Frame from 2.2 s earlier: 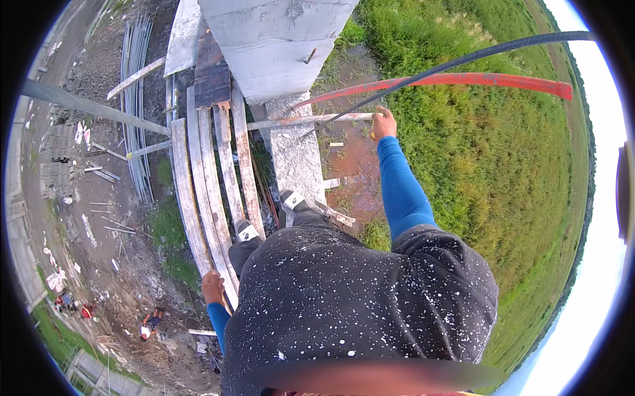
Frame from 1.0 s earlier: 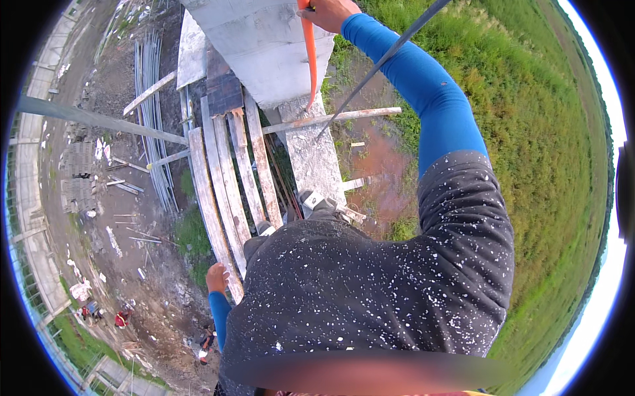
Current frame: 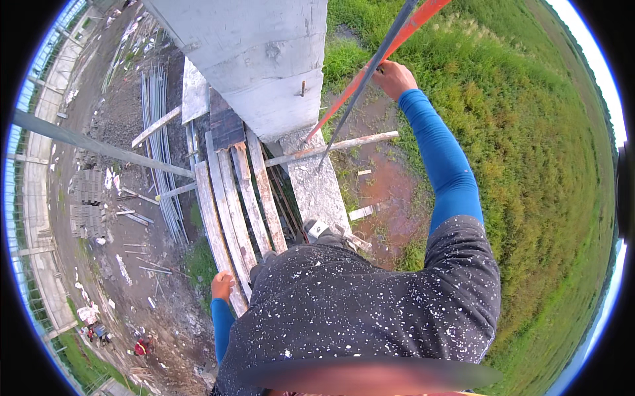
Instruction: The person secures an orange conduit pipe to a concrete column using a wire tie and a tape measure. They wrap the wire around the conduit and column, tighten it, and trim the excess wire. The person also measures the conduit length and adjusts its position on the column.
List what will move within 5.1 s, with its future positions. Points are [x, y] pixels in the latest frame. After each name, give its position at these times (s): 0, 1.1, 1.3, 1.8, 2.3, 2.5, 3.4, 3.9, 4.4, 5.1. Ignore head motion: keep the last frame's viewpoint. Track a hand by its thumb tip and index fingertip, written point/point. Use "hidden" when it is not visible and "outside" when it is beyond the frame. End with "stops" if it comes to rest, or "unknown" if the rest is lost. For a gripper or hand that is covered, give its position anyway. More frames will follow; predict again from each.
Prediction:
orange conduit pipe: [365, 73] [370, 41] [317, 26] [269, 22] [309, 73] [310, 80] [304, 56] [298, 21] [249, 70] [260, 98]
left hand: [229, 275]/[229, 273] [273, 94]/[267, 74] [331, 25]/[318, 11] outside outside outside outside outside [212, 25]/[216, 32] [173, 44]/[176, 50]
right hand: [368, 72]/[373, 71] [356, 78]/[362, 70] [316, 77]/[322, 69] [340, 104]/[343, 102] [374, 248]/[377, 247] [366, 242]/[368, 238] [367, 238]/[365, 236] [362, 226]/[360, 225] [372, 224]/[370, 221] [375, 230]/[371, 228]

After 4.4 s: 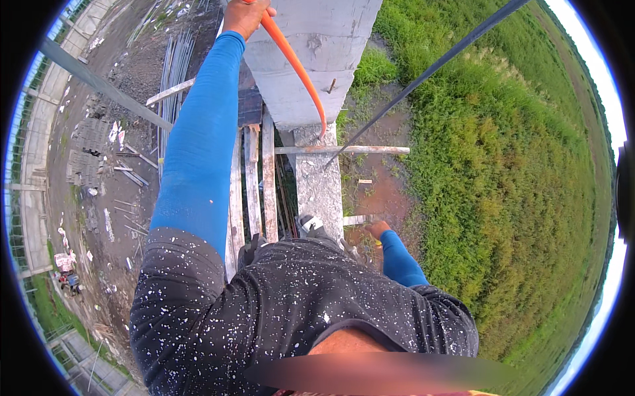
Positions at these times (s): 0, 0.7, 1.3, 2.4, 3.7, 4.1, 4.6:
orange conduit pipe: [290, 54] [291, 84] [273, 75] [297, 77] [260, 58] [246, 51] [244, 52]
left hand: [265, 2]/[267, 10] [219, 11]/[221, 18] [208, 21]/[210, 27] outside [236, 13]/[231, 20] [222, 15]/[219, 18] [216, 17]/[211, 20]

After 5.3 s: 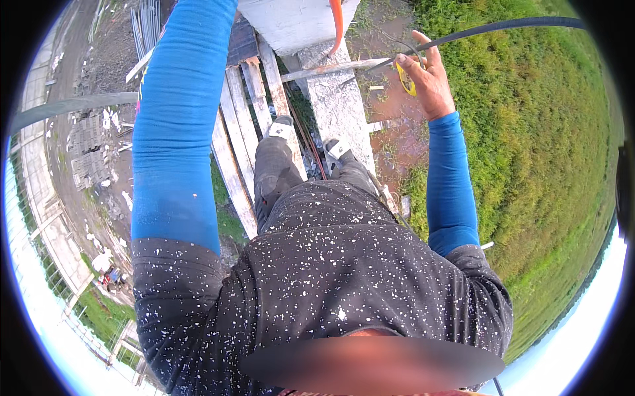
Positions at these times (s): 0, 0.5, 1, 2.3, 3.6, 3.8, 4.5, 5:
orange conduit pipe: [337, 20] outside outside [430, 13] outside outside outside outside
yellow tape measure: [406, 78] [406, 71] hidden [281, 248] [303, 243] [306, 237] [311, 238] [324, 229]
left hand: outside outside outside [533, 3]/[526, 2] outside outside outside outside
right hand: [401, 62]/[412, 42] [419, 45]/[415, 50] [374, 156]/[379, 149] [296, 229]/[286, 235] [309, 221]/[301, 226] [312, 211]/[307, 219] [314, 212]/[310, 219] [323, 203]/[320, 212]

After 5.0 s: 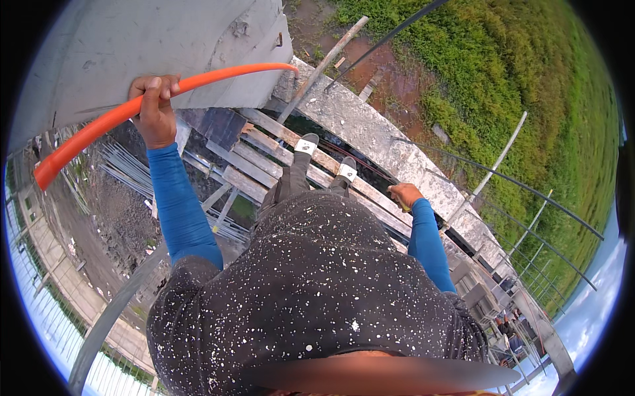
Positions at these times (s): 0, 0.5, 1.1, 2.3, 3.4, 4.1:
orange conduit pipe: [174, 88] [163, 89] [167, 71] [277, 6] outside outside
yellow tape measure: [404, 206] [404, 204] [420, 176] [401, 228] [392, 224] [387, 220]
left hand: [155, 81]/[156, 88] [161, 75]/[162, 80] [176, 66]/[177, 72] outside outside outside
right hand: [389, 189]/[392, 196] [389, 186]/[392, 196] [403, 165]/[405, 169] [394, 210]/[392, 218] [383, 208]/[383, 212] [381, 208]/[378, 209]

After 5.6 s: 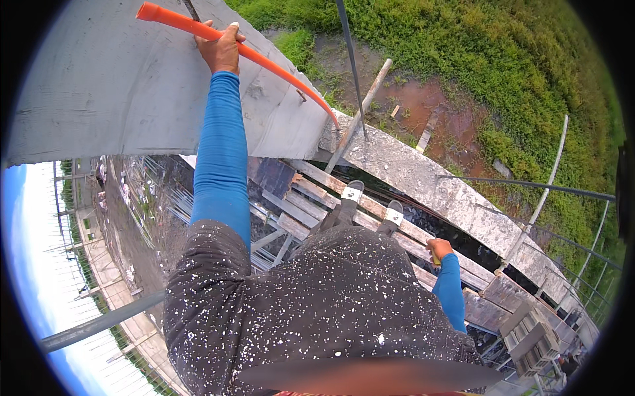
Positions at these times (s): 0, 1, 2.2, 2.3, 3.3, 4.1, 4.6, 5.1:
orange conduit pipe: [253, 55] [327, 57] [488, 162] stops
yellow tape measure: [436, 259] [402, 304] [452, 289] [459, 285] [424, 312] [445, 315] [487, 311] hidden
left hand: [235, 28]/[213, 23] outside [423, 208]/[424, 201] [438, 228]/[437, 224] [432, 303]/[427, 295] [461, 306]/[457, 301] [492, 299]/[487, 294] [496, 281]/[491, 279]
right hand: [429, 242]/[427, 249] [401, 284]/[399, 292] [460, 286]/[459, 282] [467, 283]/[467, 277] [419, 313]/[425, 308] [441, 316]/[443, 313] [489, 306]/[489, 311] [472, 297]/[470, 296]

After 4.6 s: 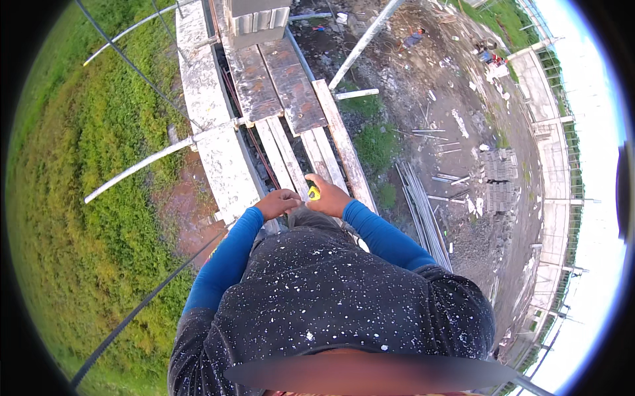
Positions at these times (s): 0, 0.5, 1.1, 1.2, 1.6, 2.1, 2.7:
yellow tape measure: [314, 192] hidden hidden hidden [330, 219] [333, 212] [376, 180]
left hand: [298, 203]/[298, 202] [275, 196]/[276, 192] [278, 189]/[278, 189] [276, 195]/[276, 196] [248, 199]/[245, 205] [240, 166]/[240, 166] outside
right hand: [309, 205]/[309, 181] [321, 225]/[321, 223] [328, 262]/[329, 260] [329, 259]/[330, 259] [324, 224]/[323, 218] [322, 208]/[325, 210] [370, 162]/[364, 164]

